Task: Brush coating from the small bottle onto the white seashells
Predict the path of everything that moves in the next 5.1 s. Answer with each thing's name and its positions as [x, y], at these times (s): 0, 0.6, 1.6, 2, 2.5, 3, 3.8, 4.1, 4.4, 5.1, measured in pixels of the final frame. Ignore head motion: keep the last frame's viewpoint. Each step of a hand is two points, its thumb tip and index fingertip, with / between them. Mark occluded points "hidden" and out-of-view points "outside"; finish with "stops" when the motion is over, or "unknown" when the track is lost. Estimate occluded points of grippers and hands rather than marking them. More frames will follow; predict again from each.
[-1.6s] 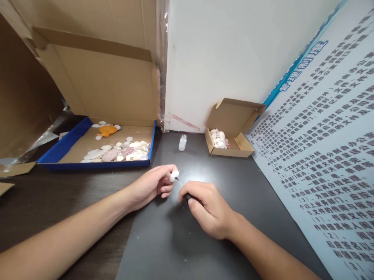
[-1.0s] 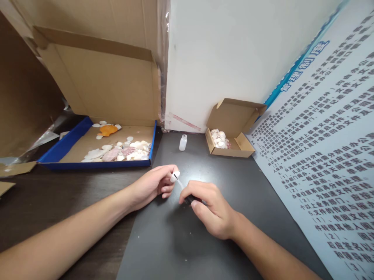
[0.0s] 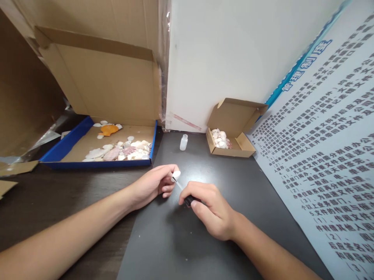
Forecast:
black-capped applicator brush: [187, 197] [188, 195] [189, 193] [193, 187] [190, 194] [194, 188] [191, 189] [190, 189] [192, 190] [193, 188]
right hand: [194, 201]/[185, 208] [195, 199]/[187, 207] [195, 196]/[187, 204] [196, 192]/[191, 203] [196, 195]/[191, 205] [199, 192]/[193, 203] [197, 191]/[190, 201] stops

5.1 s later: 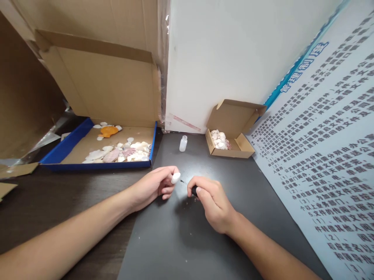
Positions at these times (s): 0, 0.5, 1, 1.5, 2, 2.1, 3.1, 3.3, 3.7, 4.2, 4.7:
right hand: [198, 190]/[190, 202] [198, 193]/[189, 204] [197, 193]/[188, 204] [199, 188]/[193, 200] [199, 190]/[191, 202] [199, 187]/[193, 199] [199, 188]/[193, 198] [201, 185]/[195, 196] [199, 187]/[193, 198] [199, 185]/[194, 195] [197, 187]/[193, 187]

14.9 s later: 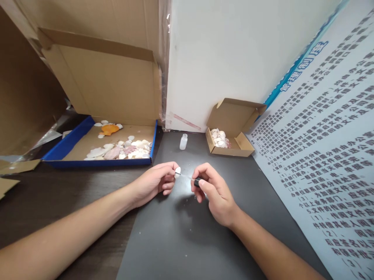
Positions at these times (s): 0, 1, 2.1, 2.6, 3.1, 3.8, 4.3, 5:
black-capped applicator brush: [195, 180] [196, 178] [195, 181] [195, 179] [195, 178] [198, 176] [202, 173] [181, 161]
small white seashell: [178, 172] [177, 173] [177, 173] [177, 174] [179, 171] [108, 133] [101, 138] hidden
left hand: [178, 175]/[175, 176] [177, 176]/[175, 177] [176, 178]/[175, 178] [176, 179]/[175, 178] [179, 175]/[177, 175] [104, 131]/[105, 136] [99, 133]/[98, 140] [103, 142]/[106, 146]
right hand: [197, 180]/[194, 181] [198, 178]/[195, 179] [198, 179]/[194, 180] [199, 177]/[195, 180] [198, 175]/[194, 178] [199, 174]/[197, 177] [206, 169]/[203, 173] [181, 168]/[182, 164]

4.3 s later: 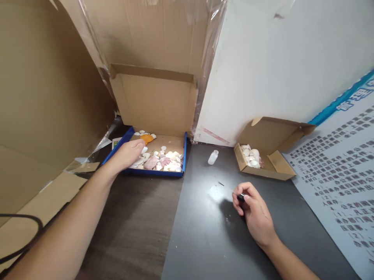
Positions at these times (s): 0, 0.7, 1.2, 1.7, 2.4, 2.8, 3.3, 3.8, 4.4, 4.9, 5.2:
black-capped applicator brush: [238, 196] [216, 179] [214, 183] [212, 191] [216, 190] [217, 191] [224, 199] [221, 209] [223, 207] [226, 203] [229, 203]
small white seashell: hidden hidden [161, 148] [180, 159] [199, 176] [199, 179] [202, 182] [207, 185] [208, 184] [210, 187] [209, 189]
left hand: [143, 145]/[142, 151] [145, 152]/[146, 155] [161, 149]/[159, 151] [181, 160]/[178, 164] [201, 177]/[200, 180] [200, 180]/[198, 181] [204, 186]/[202, 186] [209, 188]/[206, 188] [209, 187]/[205, 188] [213, 189]/[206, 191] [213, 191]/[207, 193]
right hand: [242, 192]/[239, 196] [216, 187]/[216, 183] [211, 191]/[211, 188] [211, 198]/[208, 196] [214, 193]/[213, 199] [216, 197]/[218, 203] [221, 204]/[222, 207] [220, 220]/[216, 222] [222, 216]/[221, 221] [223, 211]/[221, 212] [226, 206]/[225, 203]

